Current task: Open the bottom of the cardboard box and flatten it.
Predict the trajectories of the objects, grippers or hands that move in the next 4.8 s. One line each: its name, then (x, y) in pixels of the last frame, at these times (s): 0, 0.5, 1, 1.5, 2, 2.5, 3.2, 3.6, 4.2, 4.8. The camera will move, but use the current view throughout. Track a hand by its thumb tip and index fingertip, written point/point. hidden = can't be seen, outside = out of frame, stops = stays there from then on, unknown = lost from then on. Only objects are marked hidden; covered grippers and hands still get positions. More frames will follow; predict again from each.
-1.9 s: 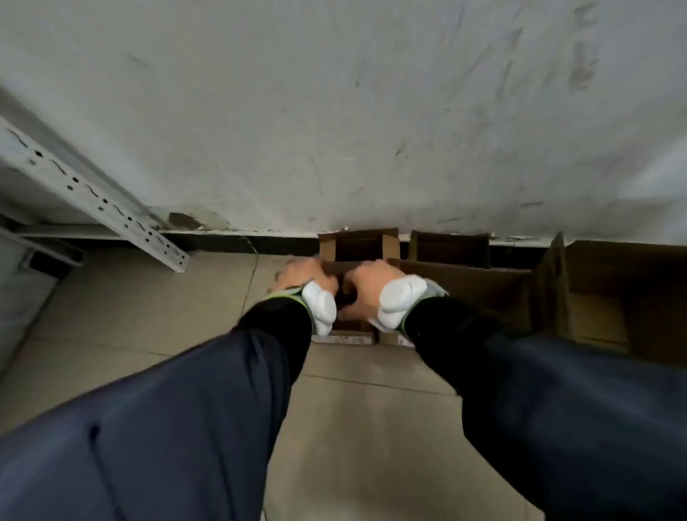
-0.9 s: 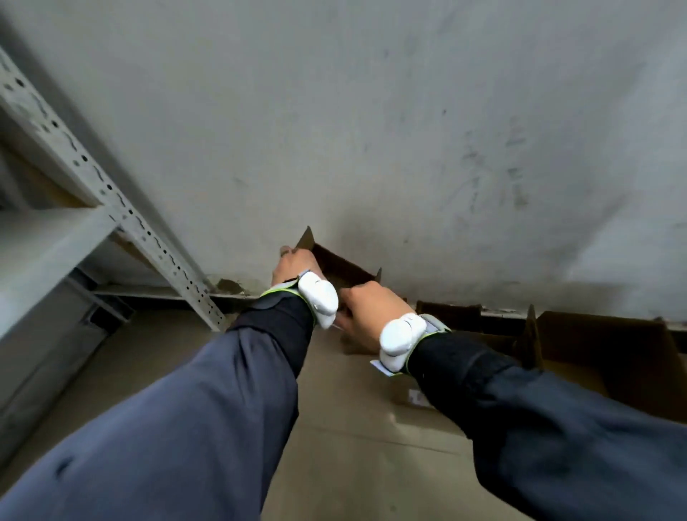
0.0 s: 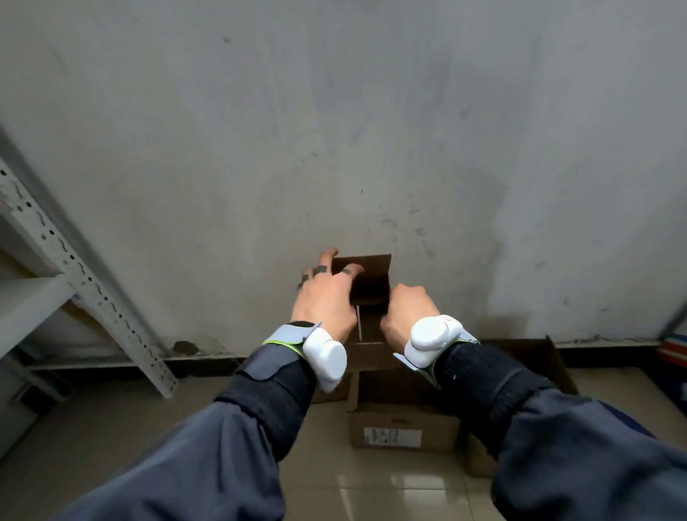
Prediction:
small brown box with white label: (360, 301) (362, 293) (335, 304) (338, 302) (344, 305) (362, 311) (356, 328) (348, 339) (354, 328) (357, 331)
left hand: (340, 304)/(360, 267) (372, 298)/(373, 284) (367, 284)/(359, 307) (311, 277)/(324, 277) (308, 284)/(317, 285) (373, 282)/(327, 266) (328, 300)/(326, 290) (317, 297)/(324, 295) (322, 322)/(314, 289) (333, 328)/(320, 300)
right hand: (393, 318)/(393, 314) (393, 307)/(399, 297) (371, 307)/(372, 309) (368, 278)/(381, 272) (364, 290)/(385, 252) (392, 297)/(397, 251) (393, 310)/(364, 303) (385, 337)/(367, 339) (388, 329)/(374, 336) (395, 324)/(377, 334)

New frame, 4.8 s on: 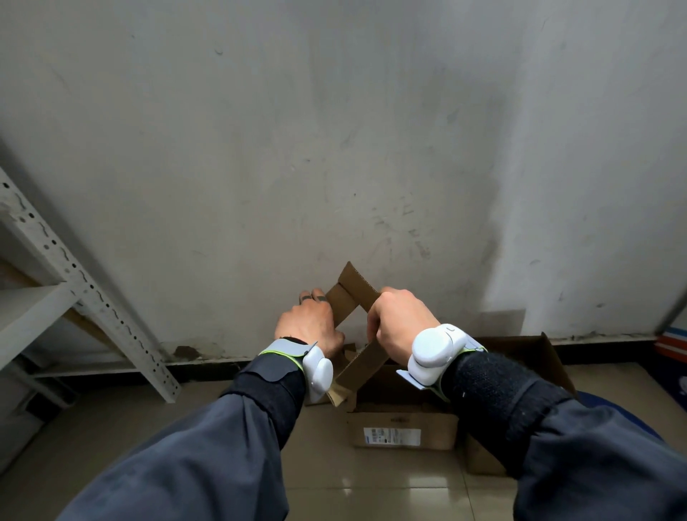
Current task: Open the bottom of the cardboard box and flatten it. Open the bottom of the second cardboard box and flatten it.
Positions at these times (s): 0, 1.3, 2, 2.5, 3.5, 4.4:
small brown box with white label: (352, 331) (363, 331) (349, 420) (330, 520) (276, 472) (275, 469)
long brown box with 0626 sticker: (403, 414) (403, 414) (403, 414) (403, 414) (403, 414) (371, 388)
left hand: (329, 329)/(315, 302) (333, 291)/(325, 285) (344, 373)/(310, 370) (311, 477)/(275, 461) (300, 492)/(289, 457) (350, 414)/(341, 403)
right hand: (387, 323)/(370, 333) (376, 307)/(415, 295) (356, 404)/(384, 338) (343, 519)/(349, 463) (313, 490)/(312, 469) (398, 423)/(386, 424)

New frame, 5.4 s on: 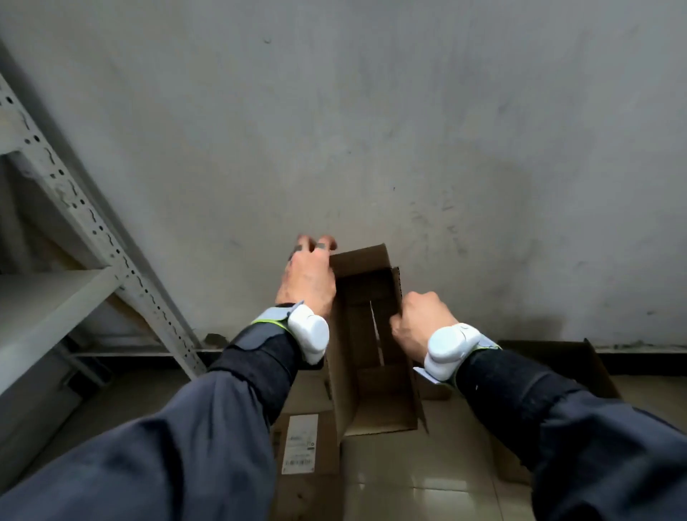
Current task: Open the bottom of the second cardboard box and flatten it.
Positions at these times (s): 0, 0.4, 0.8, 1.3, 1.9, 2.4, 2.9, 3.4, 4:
long brown box with 0626 sticker: (370, 342) (370, 330) (361, 335) (332, 338) (357, 331) (369, 330) (370, 341) (357, 357) (346, 325)
left hand: (322, 267)/(333, 248) (375, 257)/(352, 283) (348, 280)/(347, 279) (295, 272)/(298, 256) (359, 269)/(316, 250) (336, 304)/(331, 234) (332, 300)/(325, 273) (306, 290)/(317, 287) (300, 267)/(295, 271)
right hand: (401, 316)/(413, 326) (392, 303)/(400, 298) (356, 299)/(381, 296) (388, 315)/(401, 320) (397, 307)/(404, 309) (404, 305)/(410, 303) (393, 305)/(393, 293) (359, 382)/(380, 377) (384, 357)/(373, 369)

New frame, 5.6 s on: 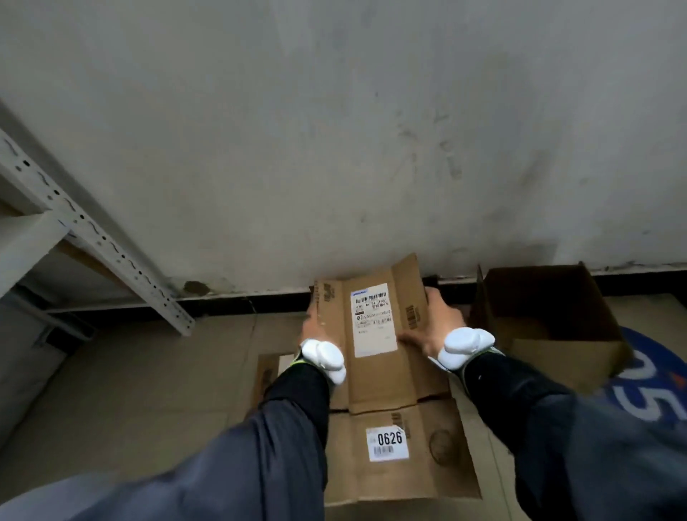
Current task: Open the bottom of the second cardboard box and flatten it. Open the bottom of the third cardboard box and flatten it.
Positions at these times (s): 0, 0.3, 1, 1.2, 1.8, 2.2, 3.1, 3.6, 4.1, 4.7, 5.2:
long brown box with 0626 sticker: (389, 387) (393, 441) (396, 404) (399, 398) (399, 390) stops
small brown box with yellow-edged label: (412, 313) (412, 313) (412, 313) (412, 313) (412, 313) (411, 259) (348, 151) (332, 161) (352, 166) (335, 159) (314, 183)
right hand: (393, 333)/(416, 296) (421, 416)/(425, 381) (407, 428)/(402, 388) (403, 409)/(400, 388) (423, 337)/(413, 320) (427, 308)/(418, 297) (397, 246)/(404, 161) (378, 188)/(394, 195) (403, 202)/(401, 183) (386, 206)/(360, 155) (360, 208)/(337, 218)

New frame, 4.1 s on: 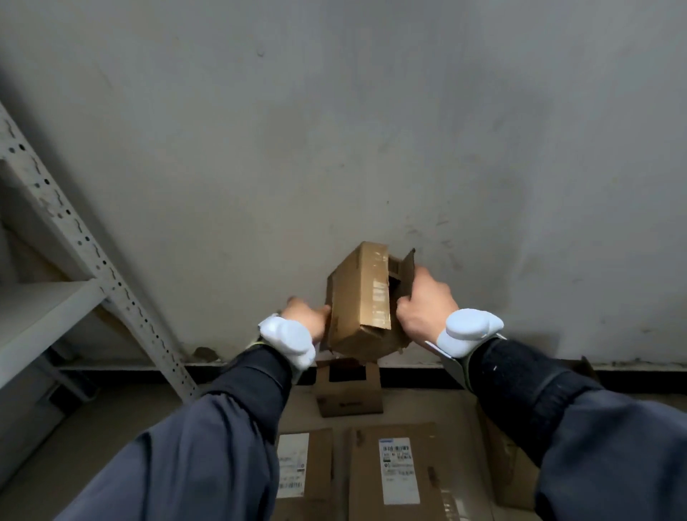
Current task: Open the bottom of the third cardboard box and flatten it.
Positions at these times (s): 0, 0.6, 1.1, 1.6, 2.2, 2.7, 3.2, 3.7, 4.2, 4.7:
small brown box with yellow-edged label: (367, 301) (360, 302) (349, 312) (344, 317) (346, 317) (358, 316) (364, 318) (350, 382) (301, 476) (295, 500)
left hand: (326, 299)/(307, 311) (333, 314)/(314, 266) (324, 290)/(319, 276) (294, 285)/(308, 279) (336, 246)/(345, 283) (350, 283)/(336, 296) (343, 275)/(322, 293) (327, 367)/(303, 342) (284, 457)/(269, 430) (274, 480)/(265, 484)
right hand: (408, 298)/(407, 279) (393, 302)/(372, 257) (370, 303)/(349, 309) (363, 369)/(360, 339) (364, 349)/(344, 351) (362, 311)/(409, 285) (367, 309)/(402, 276) (365, 383)/(386, 343) (320, 460)/(338, 440) (311, 483)/(337, 460)

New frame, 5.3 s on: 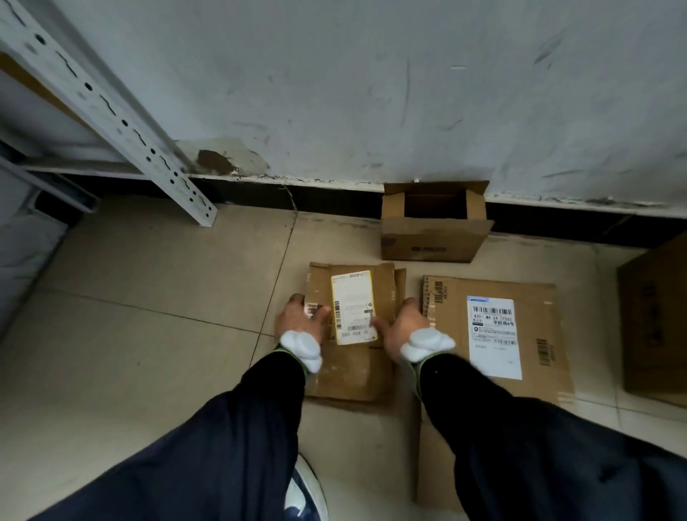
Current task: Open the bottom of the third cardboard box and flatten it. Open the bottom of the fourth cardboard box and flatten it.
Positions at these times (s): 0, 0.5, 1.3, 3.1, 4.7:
small brown box with yellow-edged label: (350, 331) (361, 333) (356, 310) (437, 403) (437, 403)
small brown box with blue logo: (434, 222) (434, 222) (434, 222) outside outside
left hand: (329, 307)/(310, 303) (353, 322)/(334, 288) (365, 297)/(357, 278) outside outside
right hand: (372, 318)/(403, 308) (366, 342)/(374, 309) (370, 319)/(376, 274) unknown

